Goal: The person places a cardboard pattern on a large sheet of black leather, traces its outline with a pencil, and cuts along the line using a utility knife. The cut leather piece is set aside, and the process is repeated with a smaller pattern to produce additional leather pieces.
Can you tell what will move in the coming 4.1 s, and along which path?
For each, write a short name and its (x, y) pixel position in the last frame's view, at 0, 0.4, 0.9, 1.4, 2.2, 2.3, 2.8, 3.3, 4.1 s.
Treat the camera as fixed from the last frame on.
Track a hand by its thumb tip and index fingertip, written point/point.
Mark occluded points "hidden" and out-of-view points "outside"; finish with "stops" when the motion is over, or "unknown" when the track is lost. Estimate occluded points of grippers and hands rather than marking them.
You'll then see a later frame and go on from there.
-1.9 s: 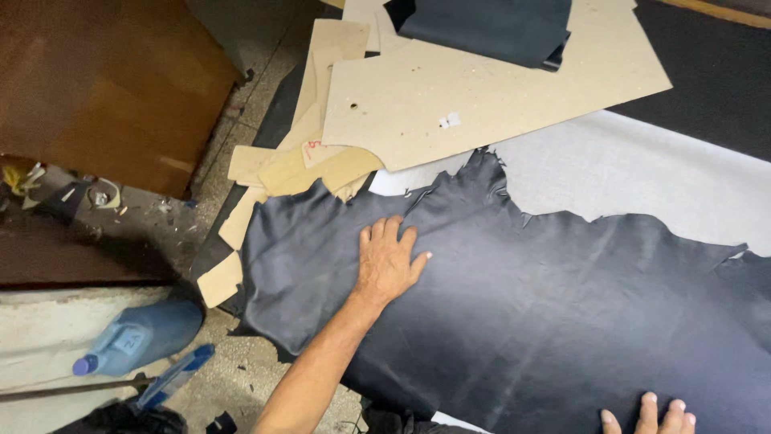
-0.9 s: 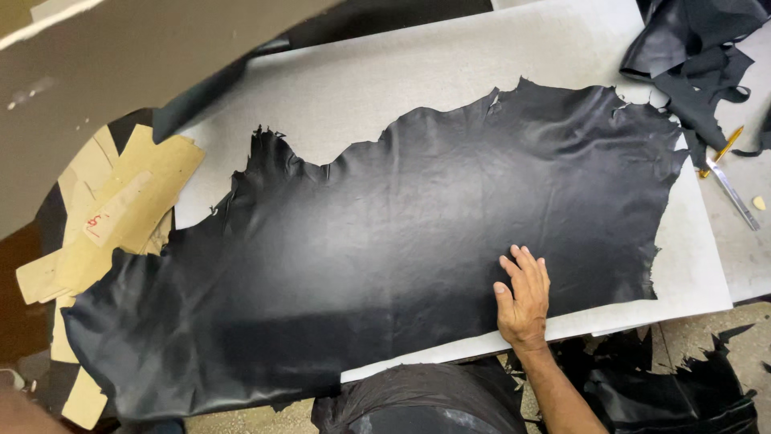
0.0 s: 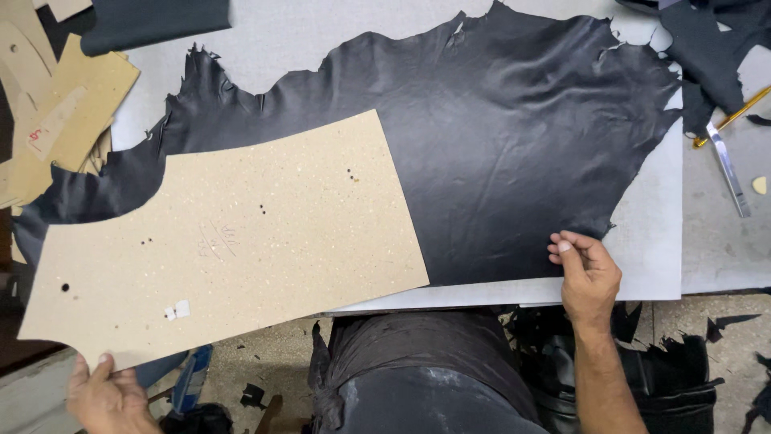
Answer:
large cardboard pattern: (235, 241) (310, 236) (270, 268) (232, 298) (390, 178) (392, 175) (382, 130) (387, 151) (397, 161)
large black leather hide: (392, 157) (361, 114) (361, 114) (388, 172) (290, 117) stops
left hand: (107, 355)/(87, 340) (177, 333)/(154, 323) unknown
right hand: (565, 242)/(563, 234) (525, 240)/(529, 226) (458, 230)/(443, 185) (503, 68)/(507, 14) (616, 158)/(618, 148) (605, 203)/(608, 186) (579, 177)/(589, 148) (576, 205)/(585, 176) (573, 213)/(582, 191)

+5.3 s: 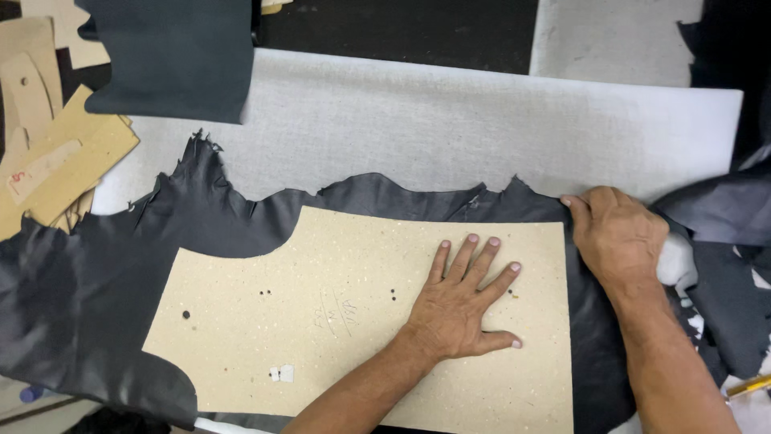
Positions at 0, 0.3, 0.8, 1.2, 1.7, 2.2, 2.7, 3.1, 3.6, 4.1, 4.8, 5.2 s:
large cardboard pattern: (367, 319) (367, 319) (367, 319) (367, 319) (371, 307) (370, 307) (375, 306) (375, 306) (375, 306) (375, 306) (373, 306) (376, 301)
large black leather hide: (349, 199) (347, 198) (349, 199) (249, 228) stops
left hand: (521, 347)/(514, 267) (522, 344)/(517, 267) (525, 346)/(521, 269) (519, 358)/(516, 279) (533, 331)/(525, 249) (529, 333)/(526, 251) (379, 268)/(326, 207) (382, 259)/(338, 209) (394, 266)/(346, 210) (397, 269)/(345, 205) (391, 273)/(341, 202) (337, 303)/(346, 202)
right hand: (568, 199)/(591, 207) (490, 212)/(499, 179) (447, 181)/(461, 175) (536, 196)/(543, 173) (555, 327)/(559, 308) (552, 329)/(564, 311) (553, 322)/(581, 305) (371, 221)/(370, 191) (334, 179)/(342, 154) (460, 341)/(457, 331) (522, 344)/(543, 320) (560, 400)/(577, 381)

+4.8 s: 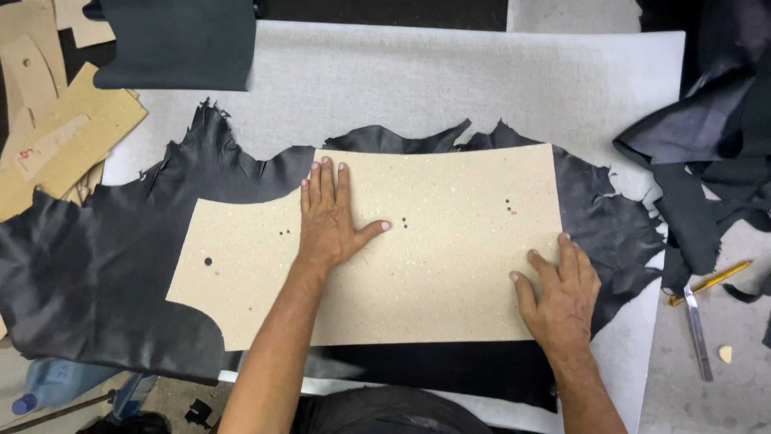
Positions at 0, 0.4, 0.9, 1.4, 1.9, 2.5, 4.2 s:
large cardboard pattern: (379, 251) (382, 247) (370, 315) (345, 271) (379, 248) stops
left hand: (393, 226)/(341, 164) (343, 258)/(347, 164) (343, 256)/(348, 162) (352, 244)/(358, 158) (342, 261)/(348, 163) (342, 259)/(349, 166) (220, 307)/(197, 284)
right hand: (514, 277)/(531, 253) (550, 323)/(563, 304) (437, 416)/(450, 403) (280, 391)/(286, 373) (545, 322)/(553, 311) (533, 338)/(546, 314) unknown

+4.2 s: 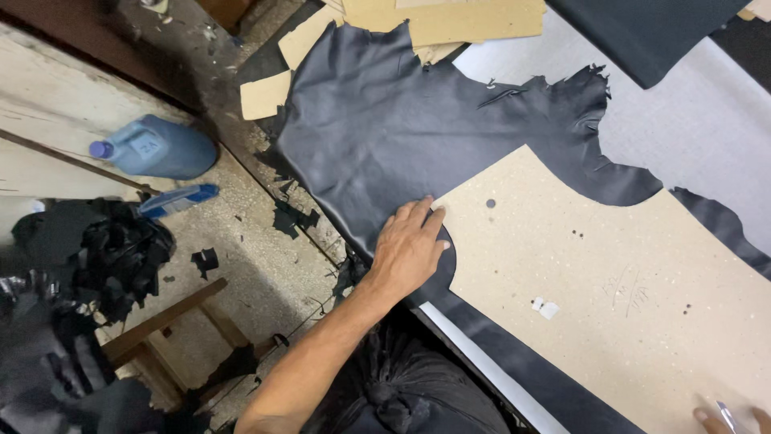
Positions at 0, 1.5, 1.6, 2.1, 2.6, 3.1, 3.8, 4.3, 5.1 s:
metal utility knife: hidden (749, 425) (750, 425) outside (597, 216) (649, 230) (674, 180) (485, 197) (584, 144)
left hand: (447, 246)/(442, 210) (446, 234)/(446, 208) (436, 232)/(440, 208) (441, 238)/(443, 213) (547, 259)/(537, 194) (542, 264)/(532, 205) (548, 260)/(536, 198) (542, 256)/(534, 234) (545, 259)/(538, 201)

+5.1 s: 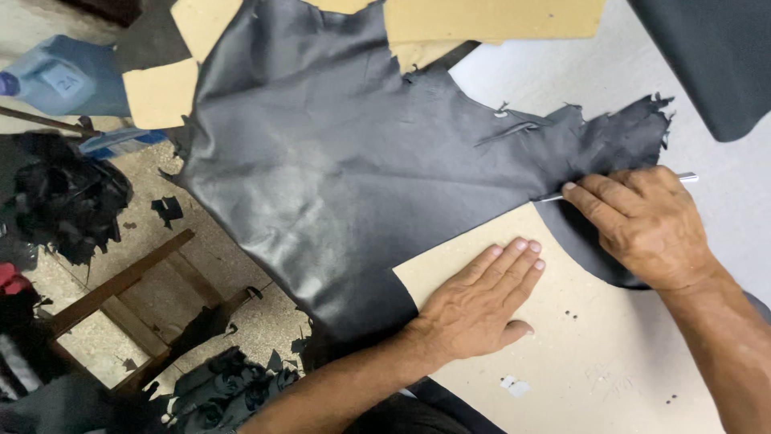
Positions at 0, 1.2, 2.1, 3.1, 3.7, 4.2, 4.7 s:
metal utility knife: (614, 188) outside outside outside outside outside (504, 433)
left hand: (532, 328)/(538, 258) (523, 326)/(523, 257) (620, 391)/(661, 293) outside outside outside (449, 278)/(482, 261)
right hand: (592, 208)/(570, 187) (770, 285)/(746, 262) outside outside outside outside outside

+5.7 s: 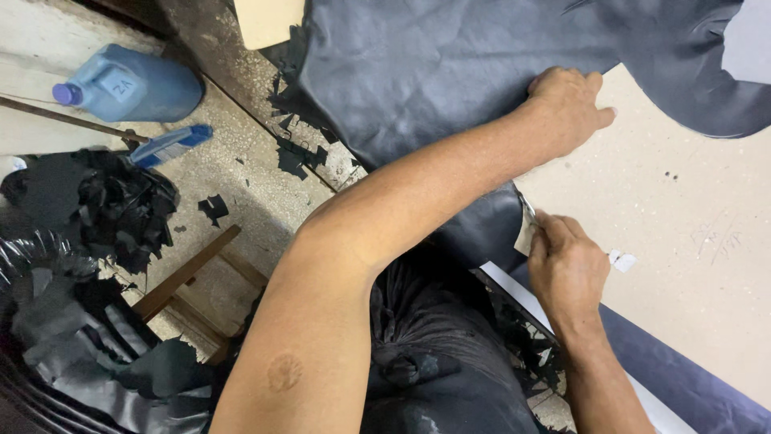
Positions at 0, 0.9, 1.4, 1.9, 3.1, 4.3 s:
metal utility knife: (532, 215) (526, 258) (685, 369) outside hidden hidden
left hand: (568, 127)/(604, 111) (532, 193)/(596, 147) (514, 238)/(576, 150) unknown
right hand: (536, 226)/(535, 214) (535, 288)/(535, 256) (719, 399)/(704, 371) outside outside outside

